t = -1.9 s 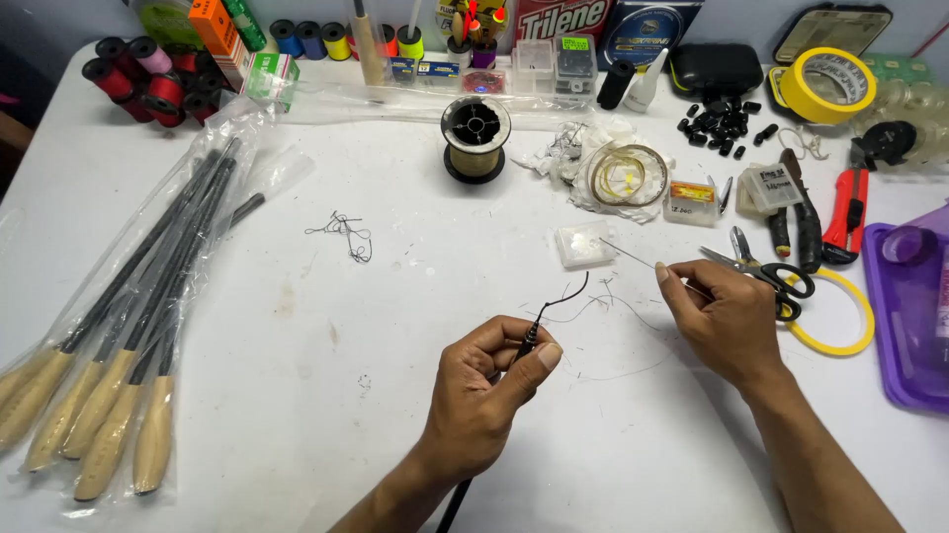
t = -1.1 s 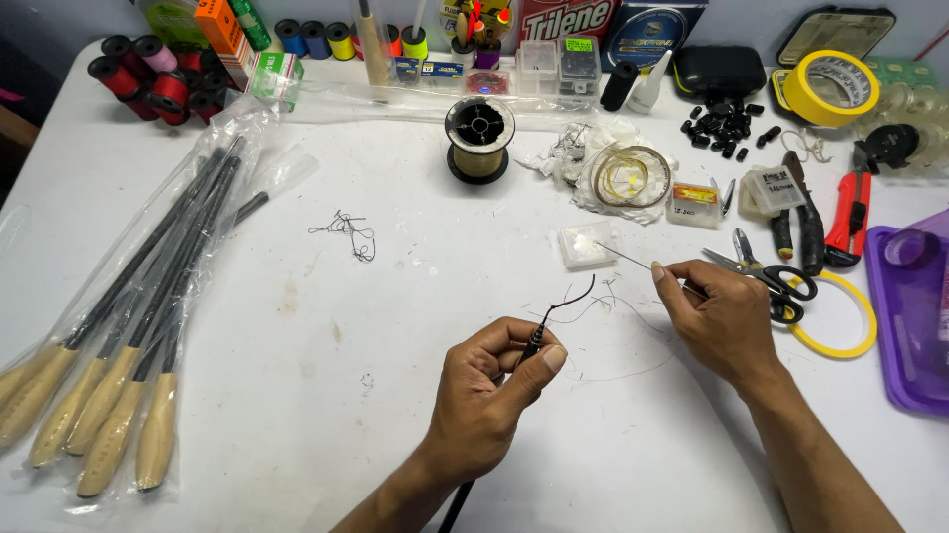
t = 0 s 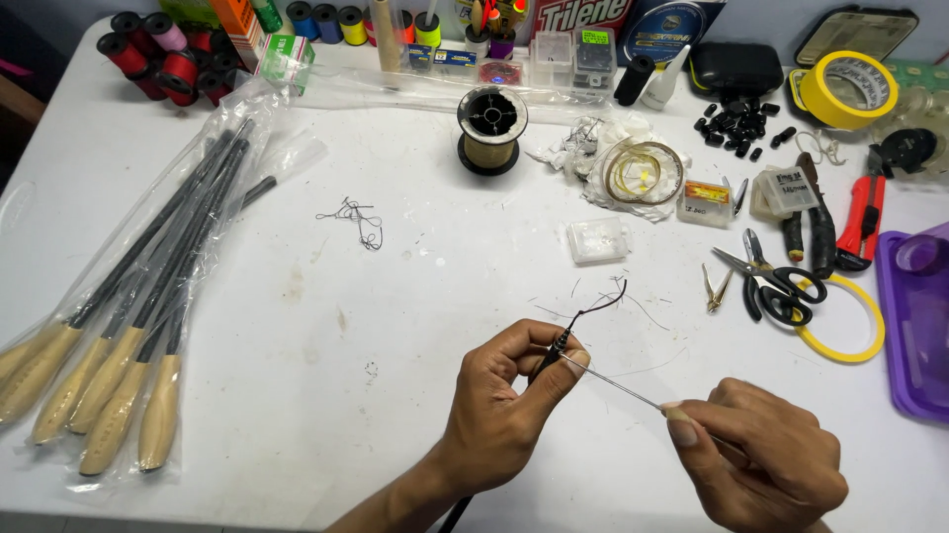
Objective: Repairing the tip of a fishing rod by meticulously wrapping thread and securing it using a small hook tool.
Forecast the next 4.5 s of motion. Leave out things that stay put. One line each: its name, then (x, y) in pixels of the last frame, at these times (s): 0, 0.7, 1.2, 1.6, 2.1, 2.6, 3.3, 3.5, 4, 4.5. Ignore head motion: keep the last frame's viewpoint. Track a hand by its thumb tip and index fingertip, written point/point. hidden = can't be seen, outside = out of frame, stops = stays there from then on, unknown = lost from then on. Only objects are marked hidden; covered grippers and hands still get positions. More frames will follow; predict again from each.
thin metal hook tool: (632, 394) (632, 390) (663, 338) (667, 266) (656, 265) (653, 268) (656, 267) (659, 269) (669, 272) (668, 272)
right hand: (676, 409)/(678, 409) (677, 408)/(681, 405) (698, 352)/(697, 366) (683, 274)/(688, 289) (670, 269)/(673, 283) (666, 269)/(670, 285) (671, 271)/(676, 286) (675, 275)/(679, 289) (688, 279)/(691, 293) (688, 280)/(692, 293)

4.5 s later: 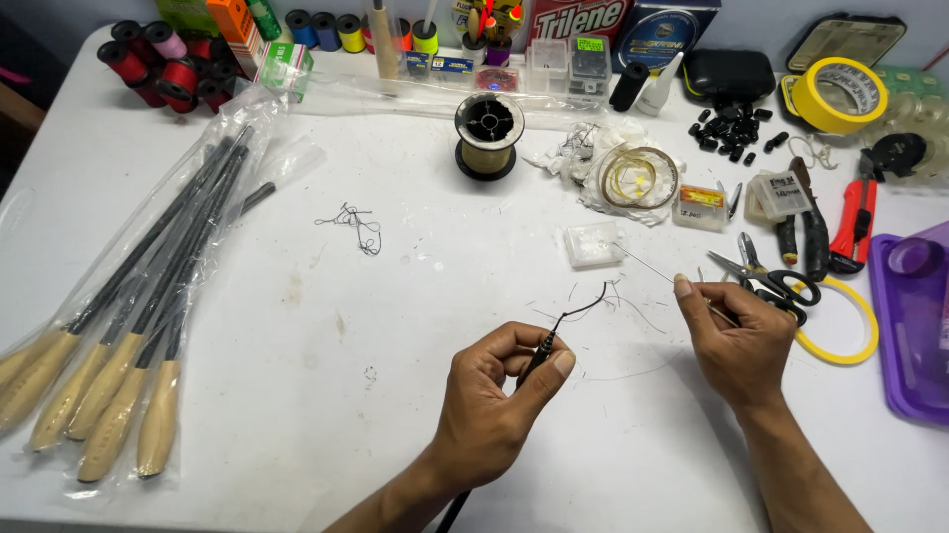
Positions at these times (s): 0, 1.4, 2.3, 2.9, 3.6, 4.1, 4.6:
black fishing rod: (526, 373) (559, 371) (562, 373) (561, 374) (541, 380) (539, 383) (534, 385)
thin metal hook tool: (664, 275) (671, 382) (656, 382) (659, 385) (741, 251) (707, 238) (698, 251)
left hand: (569, 357)/(565, 369) (577, 376)/(566, 335) (578, 379)/(570, 336) (576, 374)/(567, 335) (561, 360)/(562, 320) (569, 361)/(569, 320) (564, 344)/(562, 329)
right hand: (684, 284)/(688, 296) (712, 415)/(717, 411) (692, 409)/(695, 412) (699, 408)/(702, 415) (740, 264)/(737, 271) (706, 254)/(706, 264) (703, 272)/(725, 277)

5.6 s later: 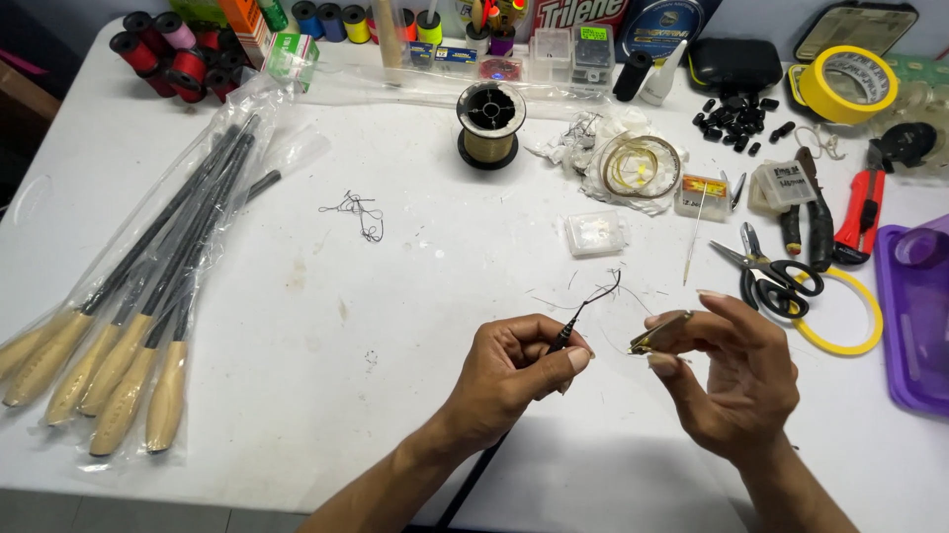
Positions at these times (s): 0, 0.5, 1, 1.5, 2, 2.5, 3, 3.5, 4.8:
black fishing rod: (534, 382) (532, 410) (534, 413) (535, 416) (535, 417) (535, 416) (521, 408) (523, 392) (522, 400)
metal nail clipper: (660, 333) (631, 378) (625, 383) (625, 386) (625, 386) (663, 370) (739, 318) (750, 323) (750, 323)
left hand: (584, 357)/(585, 359) (588, 387)/(572, 394) (589, 394)/(565, 400) (591, 397)/(558, 402) (593, 401)/(562, 406) (591, 401)/(599, 402) (583, 377)/(589, 380) (585, 347)/(577, 370) (539, 297)/(548, 300)
right hand: (659, 357)/(709, 301) (631, 420)/(691, 390) (628, 428)/(685, 402) (630, 426)/(683, 405) (631, 421)/(684, 403) (670, 413)/(728, 379) (726, 300)/(757, 298) (611, 365)/(567, 323) (561, 345)/(549, 337)

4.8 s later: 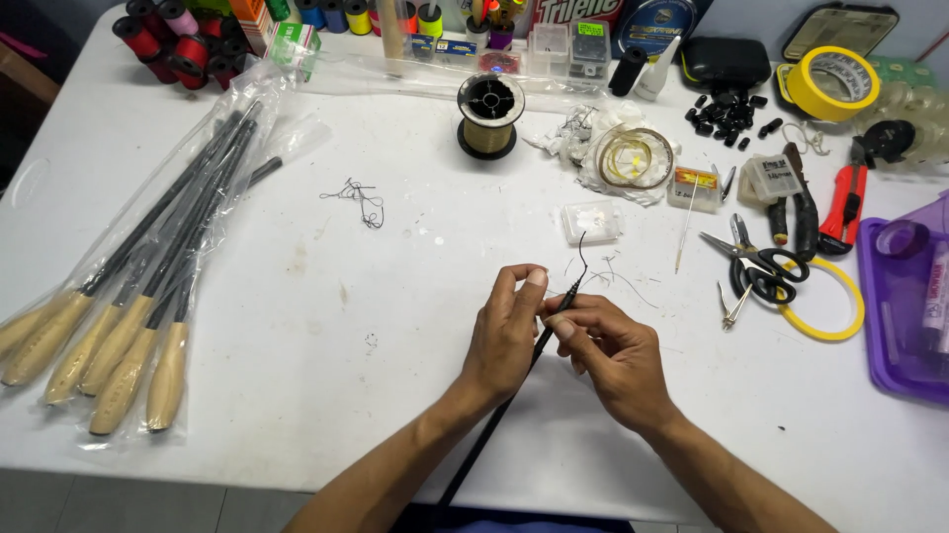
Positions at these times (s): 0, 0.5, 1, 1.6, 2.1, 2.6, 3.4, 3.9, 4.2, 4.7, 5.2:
black fishing rod: (520, 378) (531, 383) (550, 383) (564, 366) stops
left hand: (538, 277)/(546, 283) (545, 384)/(532, 388) (588, 354)/(608, 300) (592, 356)/(609, 319) (599, 361)/(608, 300) (602, 347)/(601, 307) (591, 346)/(584, 317) (594, 348)/(597, 312) stops
right hand: (559, 325)/(547, 317) (599, 298)/(586, 294) (629, 305)/(614, 304) (645, 286)/(634, 278) (648, 293)/(633, 291) (629, 315)/(612, 308) (642, 346)/(643, 345) (643, 354)/(643, 357) (640, 352)/(639, 358) stops

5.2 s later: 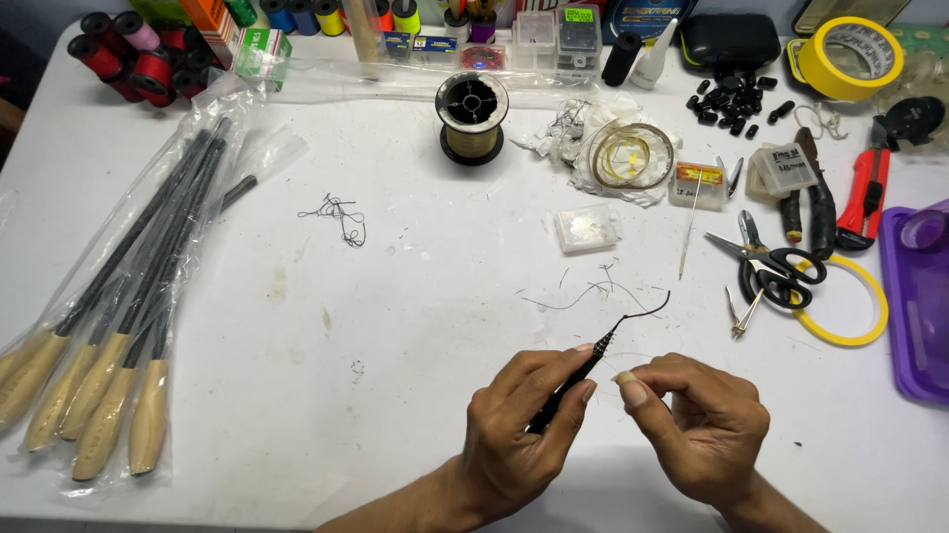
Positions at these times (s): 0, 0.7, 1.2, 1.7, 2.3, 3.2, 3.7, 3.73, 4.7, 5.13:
black fishing rod: (553, 404) (549, 395) (549, 395) (542, 402) (540, 399) (531, 388) (529, 388) (529, 388) (522, 370) (522, 367)
thin metal hook tool: (690, 227) (690, 227) (690, 227) (690, 227) (690, 227) (690, 227) (689, 223) (689, 224) (692, 252) (654, 254)
left hand: (584, 384)/(585, 350) (578, 382)/(581, 348) (577, 388)/(582, 354) (585, 393)/(576, 349) (579, 387)/(569, 343) (559, 370)/(559, 330) (556, 368)/(558, 331) (555, 368)/(558, 331) (549, 351)/(551, 314) (548, 348)/(551, 310)
right hand: (630, 383)/(629, 391) (633, 374)/(632, 377) (614, 376)/(609, 379) (578, 411)/(586, 418) (571, 424)/(574, 430) (605, 344)/(601, 315) (689, 238)/(709, 245) (686, 238)/(708, 246) (690, 251)/(694, 255) (675, 263)/(680, 274)

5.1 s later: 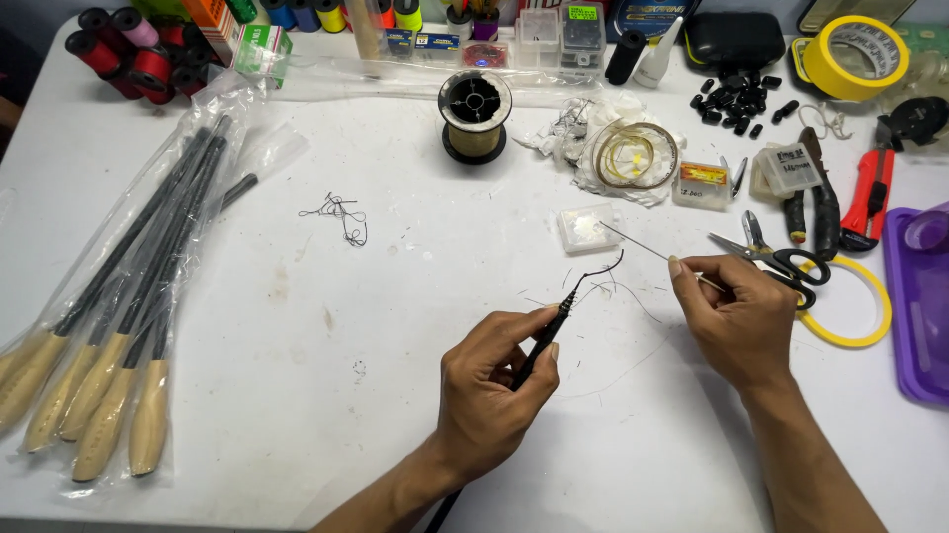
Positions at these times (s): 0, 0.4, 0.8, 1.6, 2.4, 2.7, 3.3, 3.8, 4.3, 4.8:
black fishing rod: (526, 369) (526, 368) (524, 369) (521, 367) (518, 376) (518, 378) (519, 379) (518, 377) (516, 383) (516, 393)
thin metal hook tool: (658, 255) (654, 254) (653, 257) (678, 253) (658, 364) (656, 363) (657, 363) (698, 320) (747, 208) (701, 223)
right hand: (679, 263)/(684, 274) (677, 264)/(678, 270) (677, 265)/(679, 269) (711, 267)/(714, 267) (713, 383)/(738, 374) (711, 382)/(733, 373) (715, 379)/(735, 372) (758, 339)/(769, 333) (770, 224)/(765, 237) (700, 241)/(707, 250)

